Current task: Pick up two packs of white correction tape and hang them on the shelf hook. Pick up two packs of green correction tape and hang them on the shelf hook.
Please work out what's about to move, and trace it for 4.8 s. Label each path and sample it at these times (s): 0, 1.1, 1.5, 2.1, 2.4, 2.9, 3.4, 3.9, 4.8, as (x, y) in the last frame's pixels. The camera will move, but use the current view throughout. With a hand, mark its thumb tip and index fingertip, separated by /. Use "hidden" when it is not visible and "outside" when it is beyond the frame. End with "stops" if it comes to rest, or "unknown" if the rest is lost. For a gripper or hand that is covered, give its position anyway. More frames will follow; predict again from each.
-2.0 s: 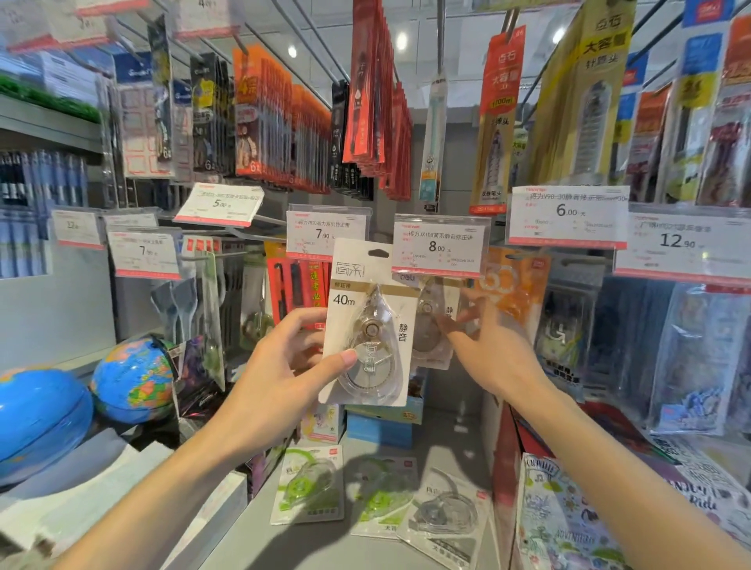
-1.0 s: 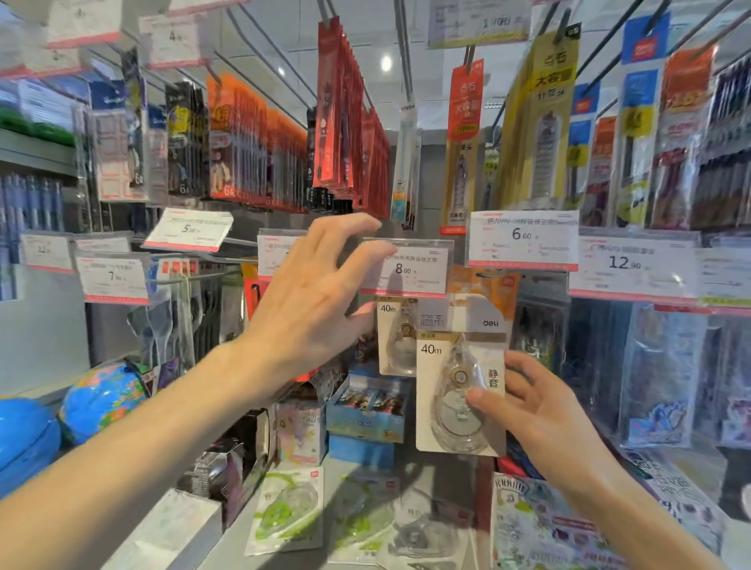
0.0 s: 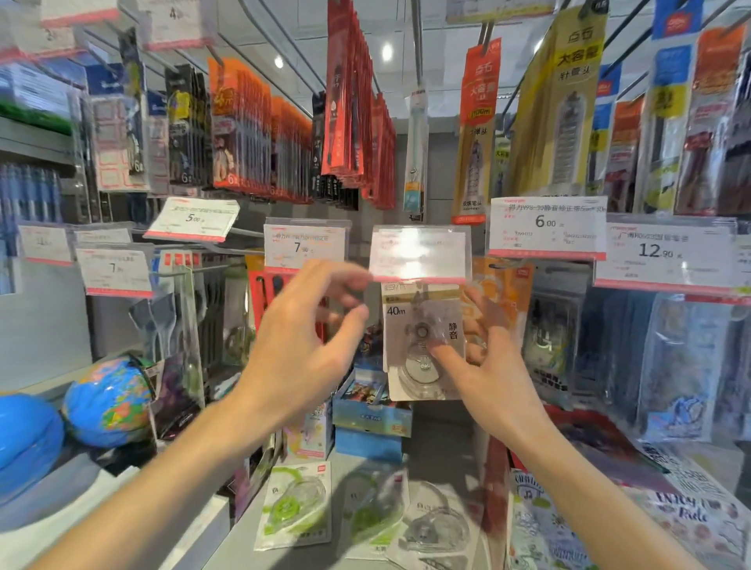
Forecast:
white correction tape pack: (424, 337) (415, 322) (413, 312) stops
green correction tape pack: (372, 511) (372, 511) (372, 511) (372, 511) (372, 511) (372, 511) (372, 511) (372, 515) (370, 482)
left hand: (362, 311)/(374, 284) (398, 309)/(386, 282) (358, 372)/(358, 361) (246, 448)/(248, 443) (239, 455)/(240, 443) (309, 495)/(322, 464) (313, 506)/(334, 476) (320, 508)/(322, 470) (316, 514)/(319, 475)
right hand: (432, 341)/(465, 283) (446, 328)/(447, 310) (482, 382)/(475, 377) (411, 493)/(401, 489) (367, 502)/(363, 497) (394, 515)/(395, 518) (412, 550)/(410, 525) (373, 503)/(400, 516) (355, 474)/(388, 467)

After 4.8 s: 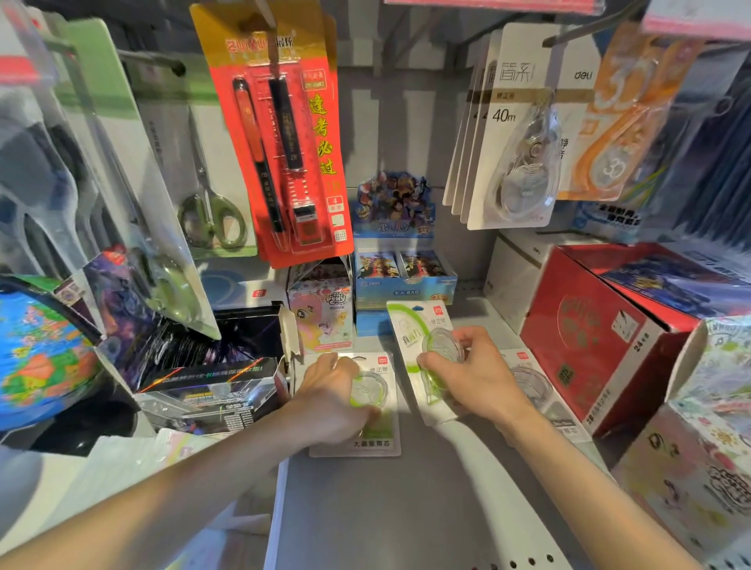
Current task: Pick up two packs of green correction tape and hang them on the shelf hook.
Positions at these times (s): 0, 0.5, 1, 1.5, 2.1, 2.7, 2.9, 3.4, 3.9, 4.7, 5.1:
green correction tape pack: (358, 403) (385, 405) (386, 408) (388, 399) (384, 376) (375, 272) (402, 248) (438, 203) (429, 218) outside outside
green correction tape pack: (429, 360) (484, 383) (465, 391) (465, 395) (479, 379) (549, 277) (614, 246) (737, 152) outside (650, 184) (521, 113)
7.90 price tag: (493, 4) (493, 4) (493, 4) (493, 4) (493, 4) (493, 4) (493, 4) (493, 4) outside outside outside
left hand: (380, 407)/(358, 367) (411, 406)/(367, 381) (404, 420)/(389, 372) (403, 393)/(375, 348) (394, 386)/(378, 349) (385, 299)/(339, 228) (403, 276)/(352, 197) (434, 233)/(360, 142) (415, 245)/(355, 134) (369, 76)/outside (364, 72)/outside
right hand: (420, 357)/(448, 341) (461, 376)/(502, 348) (450, 375)/(479, 356) (457, 382)/(477, 354) (484, 395)/(492, 360) (565, 314)/(576, 249) (601, 280)/(646, 213) (676, 198)/outside outside (602, 216)/(645, 139) (498, 139)/(528, 97)

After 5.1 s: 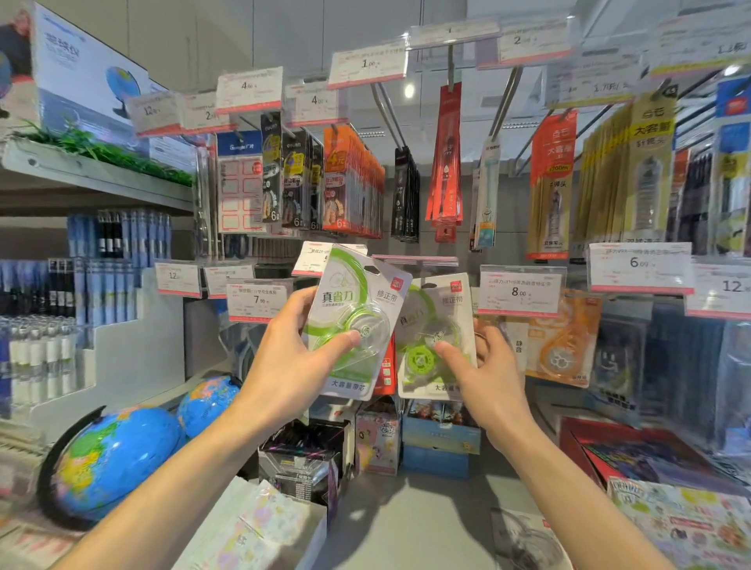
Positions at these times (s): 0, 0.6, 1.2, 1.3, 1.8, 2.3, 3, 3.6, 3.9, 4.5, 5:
green correction tape pack: (357, 323) (374, 370) (356, 357) (359, 361) (419, 398) (463, 392) (428, 344) (429, 341) (426, 340) stops
green correction tape pack: (435, 337) (438, 341) (422, 337) (422, 338) (427, 318) (427, 318) hidden hidden hidden hidden hidden
7.90 price tag: (415, 261) (419, 282) (419, 282) (419, 282) (419, 282) (428, 284) (420, 267) (418, 279) stops
left hand: (356, 334)/(335, 290) (368, 382)/(356, 344) (358, 359)/(346, 344) (358, 363)/(348, 349) (408, 394)/(406, 363) (380, 307)/(405, 279) (383, 274)/(400, 257) (360, 295)/(381, 270) (387, 354)/(385, 327) (411, 325)/(395, 296) (398, 355)/(396, 329)
right hand: (436, 344)/(453, 328) (442, 342)/(457, 340) (435, 332)/(462, 305) (437, 336)/(456, 315) (436, 404)/(445, 385) (477, 404)/(490, 373) (441, 355)/(455, 326) (443, 336)/(460, 329) (448, 340)/(453, 350) (437, 325)/(456, 302) (456, 354)/(455, 338)

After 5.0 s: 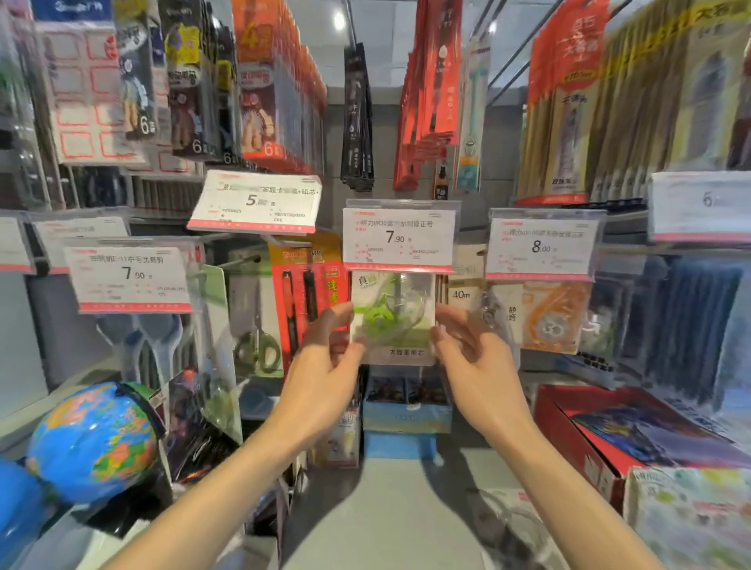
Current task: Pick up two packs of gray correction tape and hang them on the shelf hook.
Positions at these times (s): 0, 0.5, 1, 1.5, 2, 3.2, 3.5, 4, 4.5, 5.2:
green correction tape pack: (393, 311) (389, 290) (389, 290) (389, 290) (389, 290) (389, 290) (389, 290) hidden hidden hidden
gray correction tape pack: (516, 525) (516, 525) (499, 520) (502, 520) (474, 478) (458, 367) (434, 353) (409, 310) (414, 319) (397, 310)
7.90 price tag: (400, 236) (400, 236) (400, 236) (400, 236) (400, 236) (400, 236) (398, 223) (397, 216) (399, 225) (398, 236)
left hand: (362, 336)/(357, 302) (429, 448)/(436, 443) (474, 498)/(484, 478) (481, 487)/(481, 457) (454, 439)/(457, 420) (365, 289)/(352, 264) (340, 257)/(354, 246) (330, 261)/(344, 229) (342, 286)/(347, 251) (393, 303)/(352, 260)
right hand: (437, 330)/(433, 309) (513, 450)/(510, 437) (488, 540)/(509, 510) (490, 533)/(517, 486) (483, 485)/(507, 450) (469, 381)/(486, 348) (442, 370)/(463, 335) (422, 314)/(443, 297) (426, 311)/(452, 303) (414, 304)/(442, 264)

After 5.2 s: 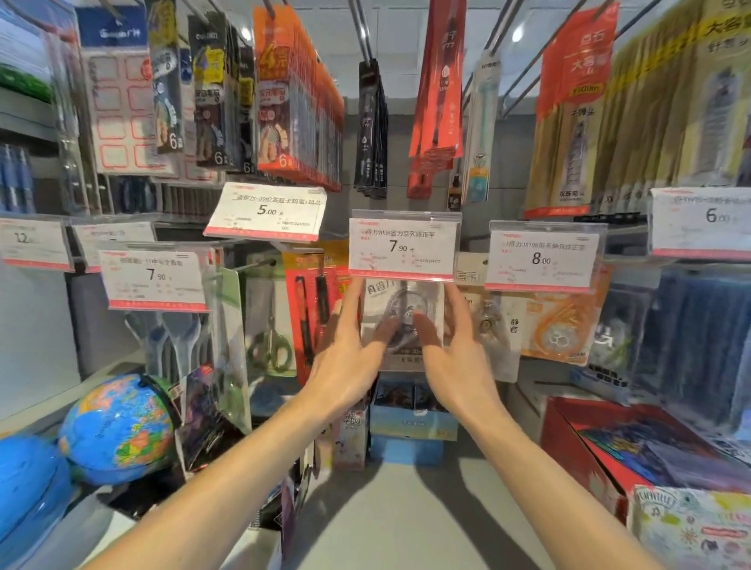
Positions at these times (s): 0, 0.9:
right hand: (419, 312)/(449, 273) (489, 348)/(516, 301)

